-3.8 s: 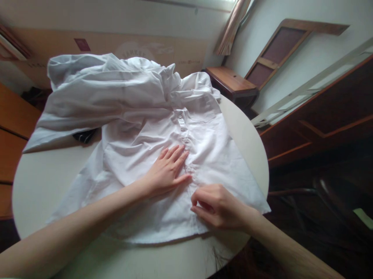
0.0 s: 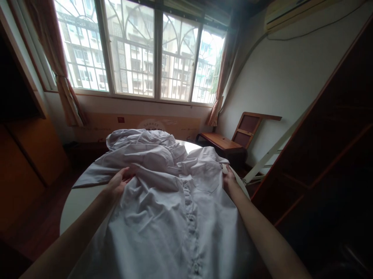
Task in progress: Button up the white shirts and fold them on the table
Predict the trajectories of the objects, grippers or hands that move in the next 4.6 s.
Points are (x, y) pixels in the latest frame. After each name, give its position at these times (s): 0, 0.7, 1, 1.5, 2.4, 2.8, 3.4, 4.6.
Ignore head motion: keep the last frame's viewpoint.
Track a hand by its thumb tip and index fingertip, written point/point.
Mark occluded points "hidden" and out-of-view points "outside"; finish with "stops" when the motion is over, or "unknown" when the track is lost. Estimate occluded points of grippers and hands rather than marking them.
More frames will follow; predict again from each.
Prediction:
white button-up shirt: (172, 201) (185, 197) (183, 196) (185, 203) (178, 202) (179, 203) (151, 216) (159, 216)
left hand: (131, 171)/(132, 171) (140, 178)/(140, 175) (142, 181)/(141, 175) (147, 188)/(148, 182) (172, 189)/(182, 181) (169, 187)/(171, 180) (171, 179)/(173, 175) (172, 165)/(175, 168)

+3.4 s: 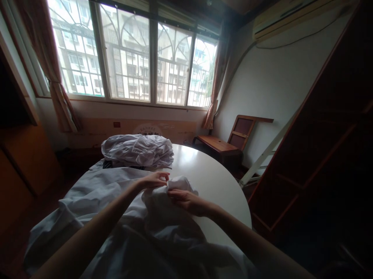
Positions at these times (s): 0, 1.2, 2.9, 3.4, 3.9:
white button-up shirt: (149, 225) (157, 224) (167, 227) (176, 223) (182, 206)
left hand: (168, 184)/(170, 180) (170, 171)/(173, 173) unknown
right hand: (171, 202)/(163, 202) (178, 186)/(171, 186) (235, 238)/(227, 229) (237, 182)/(239, 185) (238, 166)/(240, 163)

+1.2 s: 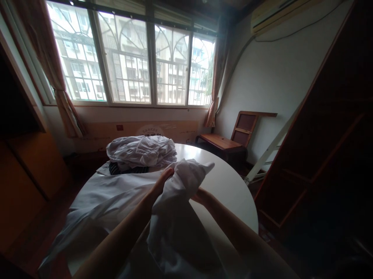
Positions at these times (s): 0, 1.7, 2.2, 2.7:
white button-up shirt: (163, 221) (174, 223) (182, 219) (187, 203)
right hand: (182, 184)/(175, 184) (241, 232)/(233, 224) (240, 177)/(242, 180) (241, 162)/(243, 159)

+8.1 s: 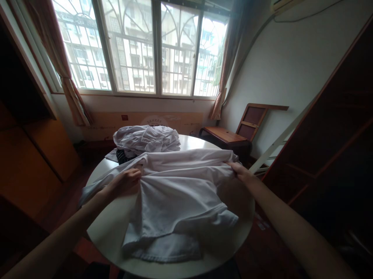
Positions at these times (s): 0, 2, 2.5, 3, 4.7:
white button-up shirt: (178, 194) (182, 183) (184, 186) (184, 191) (183, 192)

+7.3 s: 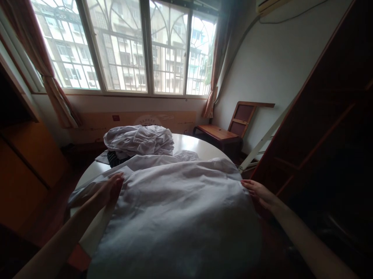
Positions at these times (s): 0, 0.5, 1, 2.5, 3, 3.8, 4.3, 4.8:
white button-up shirt: (178, 209) (174, 208) (174, 203) (178, 173) (165, 161) (169, 185) (170, 184) (175, 184)
right hand: (240, 184)/(242, 182) (243, 181)/(245, 181) (233, 164)/(232, 162) (201, 139)/(202, 145) (183, 114)/(183, 117) (185, 157)/(186, 154) (208, 157)/(208, 158) (181, 149)/(181, 145)

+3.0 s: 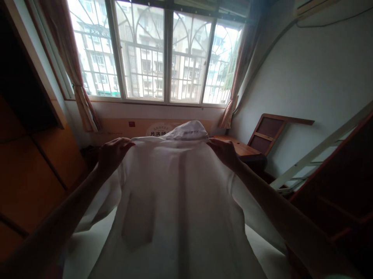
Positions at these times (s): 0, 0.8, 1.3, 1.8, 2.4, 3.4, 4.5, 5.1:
white button-up shirt: (178, 209) (179, 224) (180, 223) (187, 224) (183, 235) (184, 236) (182, 244) (179, 254)
left hand: (135, 146)/(131, 144) (159, 186)/(160, 177) (159, 185)/(162, 178) (179, 182)/(180, 174) (177, 181)/(176, 174) (170, 187)/(168, 178) (107, 194)/(97, 191) (164, 193)/(163, 181)
right hand: (205, 145)/(204, 146) (201, 188)/(201, 182) (228, 190)/(229, 191) (196, 176)/(196, 170) (188, 179)/(193, 173) (192, 184)/(194, 176) (226, 188)/(229, 183) (183, 196)/(181, 183)

